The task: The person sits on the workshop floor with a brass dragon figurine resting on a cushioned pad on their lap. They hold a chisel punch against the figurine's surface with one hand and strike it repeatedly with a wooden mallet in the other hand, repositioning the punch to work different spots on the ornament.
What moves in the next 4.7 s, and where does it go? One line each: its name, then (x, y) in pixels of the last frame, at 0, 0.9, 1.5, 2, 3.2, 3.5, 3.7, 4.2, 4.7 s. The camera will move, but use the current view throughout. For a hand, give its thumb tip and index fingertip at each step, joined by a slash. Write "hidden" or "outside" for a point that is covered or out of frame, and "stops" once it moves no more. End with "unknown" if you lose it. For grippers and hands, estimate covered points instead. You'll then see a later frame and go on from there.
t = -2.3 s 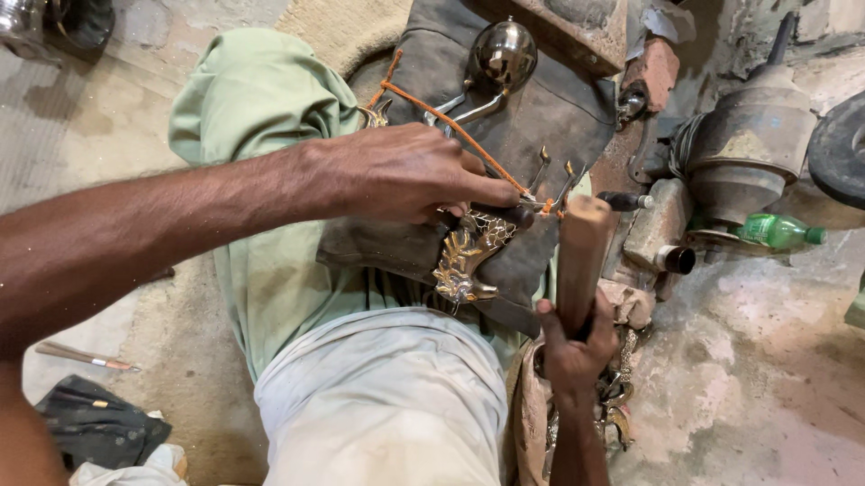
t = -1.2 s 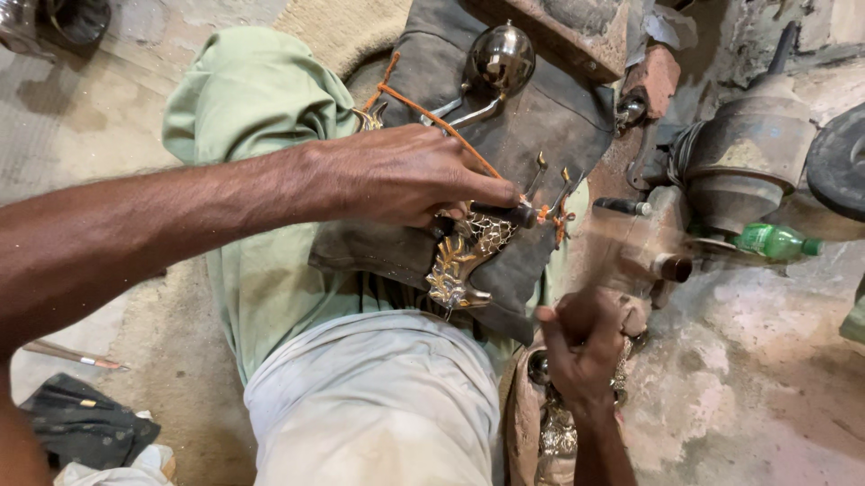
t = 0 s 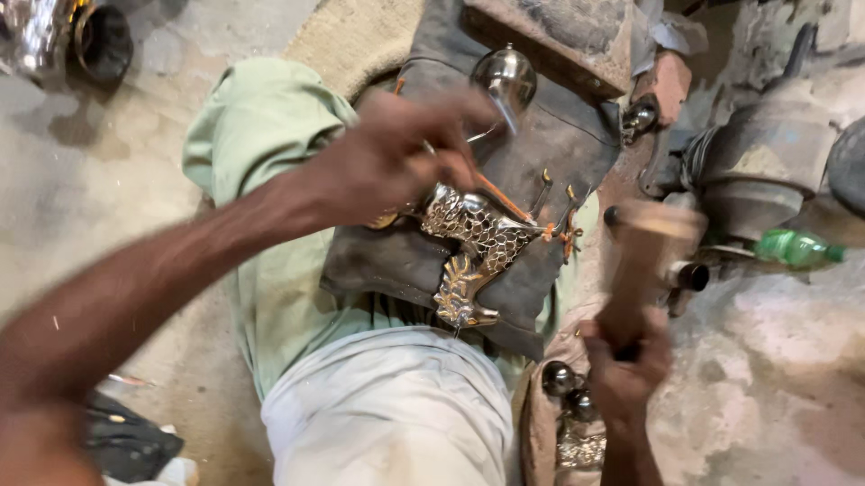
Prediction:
dark metal chisel punch: (497, 108) (410, 206) (422, 221) (392, 232) (389, 243) (385, 240) (387, 245) (409, 237) (419, 229)
dark reddish wooden mallet stick: (638, 277) (526, 180) (552, 127) (508, 87) (424, 179) (376, 139) (372, 156) (417, 183) (470, 80)
left hand: (455, 158)/(502, 120) (426, 236)/(402, 178) (426, 250)/(421, 200) (416, 254)/(381, 204) (406, 262)/(385, 216) (402, 263)/(380, 216) (400, 264)/(384, 223) (420, 263)/(409, 210) (422, 259)/(416, 205)
right hand: (588, 322)/(627, 305) (612, 205)/(619, 162) (636, 191)/(633, 123) (614, 160)/(599, 111) (551, 178)/(521, 135) (552, 211)/(519, 162) (552, 201)/(517, 151) (559, 204)/(540, 140) (553, 205)/(550, 173)

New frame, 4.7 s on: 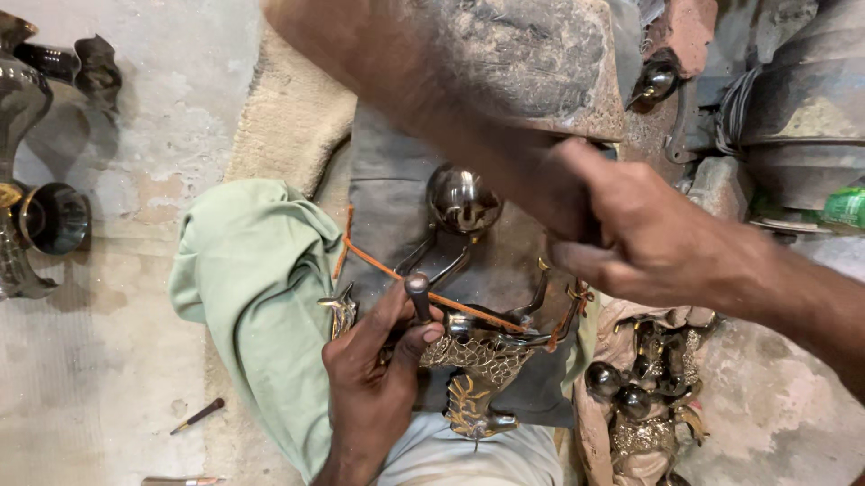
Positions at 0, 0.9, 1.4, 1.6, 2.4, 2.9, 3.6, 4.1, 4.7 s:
dark metal chisel punch: (420, 301) (407, 304) (406, 303) (407, 304) (419, 302) (324, 280) (423, 260) (339, 266) (341, 263)
dark reddish wooden mallet stick: (439, 115) (415, 149) (429, 228) (426, 130) (436, 200) (597, 221) (602, 303) (601, 326) (600, 353)
left hand: (431, 330)/(412, 277) (427, 330)/(398, 285) (428, 324)/(405, 284) (427, 327)/(401, 282) (434, 333)/(409, 283) (366, 308)/(326, 256) (425, 293)/(429, 238) (361, 302)/(348, 255) (362, 301)/(350, 255)
right hand: (562, 238)/(552, 199) (558, 218)/(531, 178) (580, 229)/(558, 209) (573, 227)/(545, 193) (576, 238)/(549, 200) (586, 293)/(609, 240) (549, 325)/(580, 301) (506, 349)/(513, 332) (494, 358)/(485, 341)

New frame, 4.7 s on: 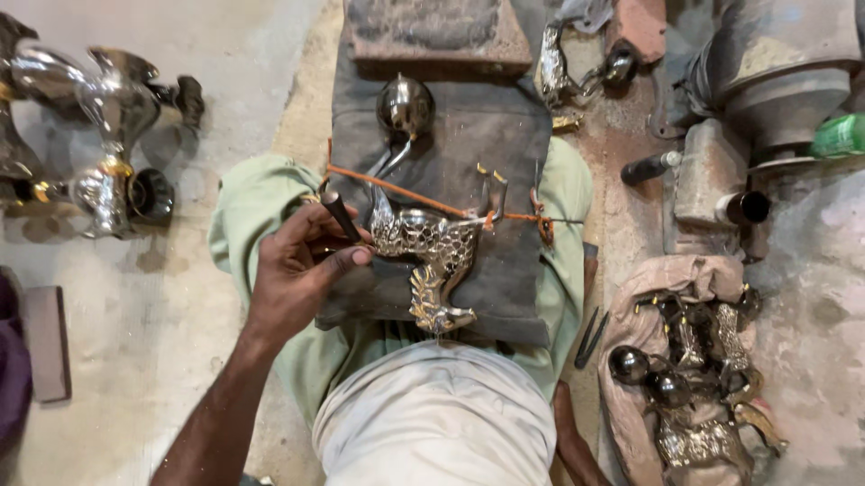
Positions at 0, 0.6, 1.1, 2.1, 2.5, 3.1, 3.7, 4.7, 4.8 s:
dark metal chisel punch: (343, 220) (351, 205) (365, 180) (333, 169) (320, 164) (374, 162) (302, 202) (289, 265) (285, 266)
orange cord with metal hook: (430, 201) (430, 201) (430, 201) (456, 211) (454, 214) (449, 210) (440, 219) (431, 206) (430, 203)
left hand: (361, 255)/(351, 215) (371, 239)/(362, 203) (382, 219)/(377, 183) (351, 86)/outside (320, 206)/(329, 155) (372, 210)/(388, 157) (315, 245)/(317, 198) (305, 302)/(302, 263) (303, 301)/(301, 261)
right hand: (519, 363)/(511, 350) (546, 354)/(524, 342) (498, 379)/(503, 372) (594, 77)/(594, 83) (564, 90)/(566, 62) (618, 235)/(620, 214) (632, 69)/(655, 59) (508, 72)/(507, 74) (532, 44)/(529, 59)

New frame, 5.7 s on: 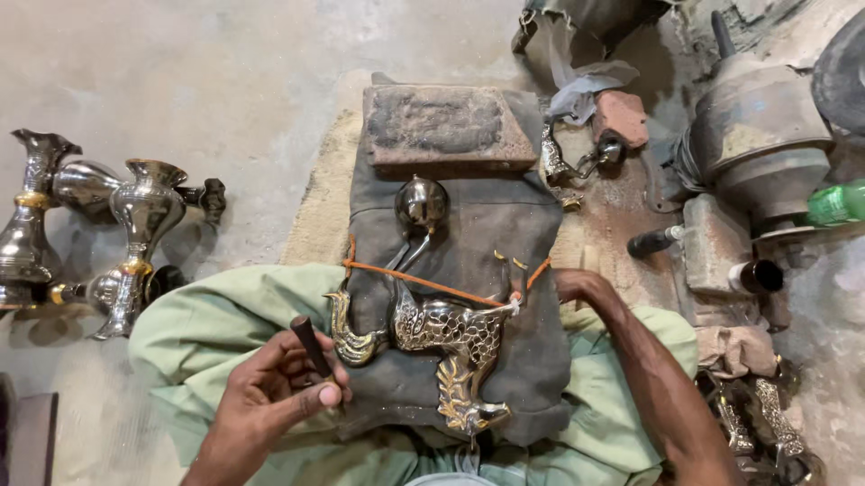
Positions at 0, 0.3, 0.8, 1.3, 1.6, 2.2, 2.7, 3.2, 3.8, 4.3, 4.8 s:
dark metal chisel punch: (315, 352) (336, 353) (354, 323) (367, 223) (385, 221) (456, 287) (472, 292) (472, 304) (470, 308) (471, 308) hidden
pale wooden mallet stick: hidden hidden hidden (591, 277) (591, 277) (778, 365) (585, 297) (652, 199) (549, 277) (529, 274) (538, 291)
orange cord with metal hook: (447, 289) (449, 290) (450, 282) (406, 271) stops
left hand: (331, 390)/(330, 343) (347, 395)/(347, 348) (365, 367)/(367, 316) (401, 239)/(375, 208) (414, 244)/(389, 211) (455, 324)/(464, 280) (439, 320)/(470, 274) (416, 335)/(468, 293) (440, 345)/(463, 306) (427, 333)/(466, 302) (440, 329)/(465, 298)
right hand: (512, 272)/(517, 278) (505, 186)/(506, 177) (533, 279)/(530, 247) (582, 349)/(591, 332) (591, 355)/(607, 335) (712, 372)/(754, 362) (609, 340)/(642, 300) (595, 312)/(605, 264) (597, 304)/(607, 265) (606, 316)/(592, 267) (597, 326)/(609, 275)

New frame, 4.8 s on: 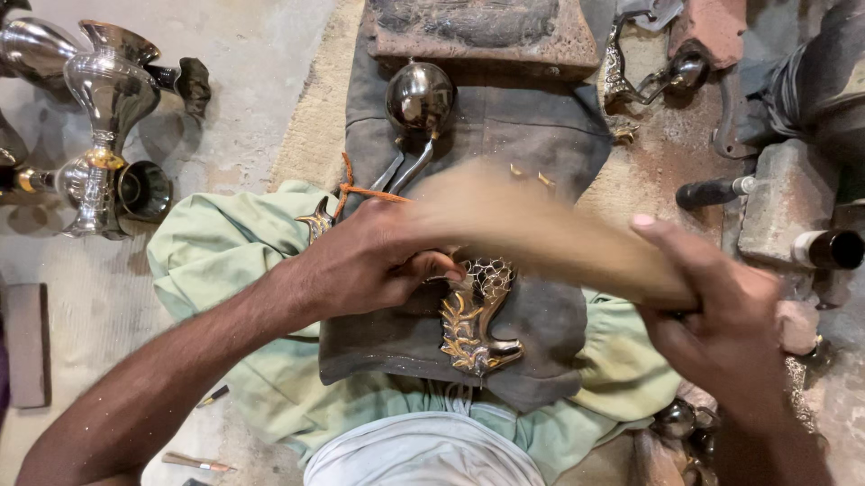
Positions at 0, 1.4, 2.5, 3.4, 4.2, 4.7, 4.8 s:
pale wooden mallet stick: (561, 236) (540, 237) (524, 232) (528, 220) (553, 216) (541, 220) (747, 167)
left hand: (444, 269)/(477, 238) (421, 253)/(475, 228) (428, 246)/(469, 230) (422, 255)/(475, 224) (415, 261)/(473, 228) (408, 260)/(483, 222) (417, 259)/(482, 217)
right hand: (623, 285)/(653, 230) (614, 279)/(645, 225) (607, 285)/(635, 230) (608, 277)/(628, 229) (617, 263)/(647, 218) (618, 267)/(637, 214) (610, 259)/(646, 209)

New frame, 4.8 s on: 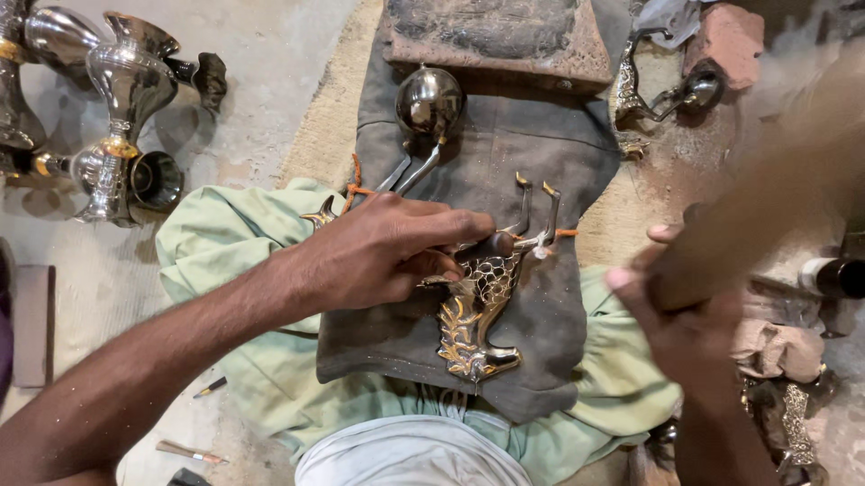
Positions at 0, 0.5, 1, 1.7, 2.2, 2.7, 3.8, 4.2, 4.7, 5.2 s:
dark metal chisel punch: (473, 246) (475, 245) (417, 221) (344, 191) (368, 114) (430, 155) (459, 217) stops
pale wooden mallet stick: (757, 189) (753, 172) (549, 242) (581, 158) (702, 226) (666, 221) (563, 126) (552, 168) (569, 136) (553, 167)
brass animal figurine with ball base: (478, 279) (478, 279) (478, 279) (478, 279) (453, 265) (464, 279) stops
left hand: (421, 263)/(488, 225) (434, 258)/(497, 223) (432, 265)/(491, 235) (377, 204)/(331, 172) (405, 139)/(362, 90) (447, 213)/(436, 128) (434, 246)/(457, 191) (434, 244)/(455, 194) (420, 250)/(458, 193) (417, 250)/(453, 206)
right hand: (614, 274)/(653, 226) (598, 275)/(633, 247) (605, 288)/(635, 254) (538, 300)/(551, 250) (605, 320)/(615, 290) (645, 321)/(682, 270) (641, 247)/(638, 153) (646, 259)/(640, 182) (639, 259)/(645, 161) (625, 284)/(614, 202)

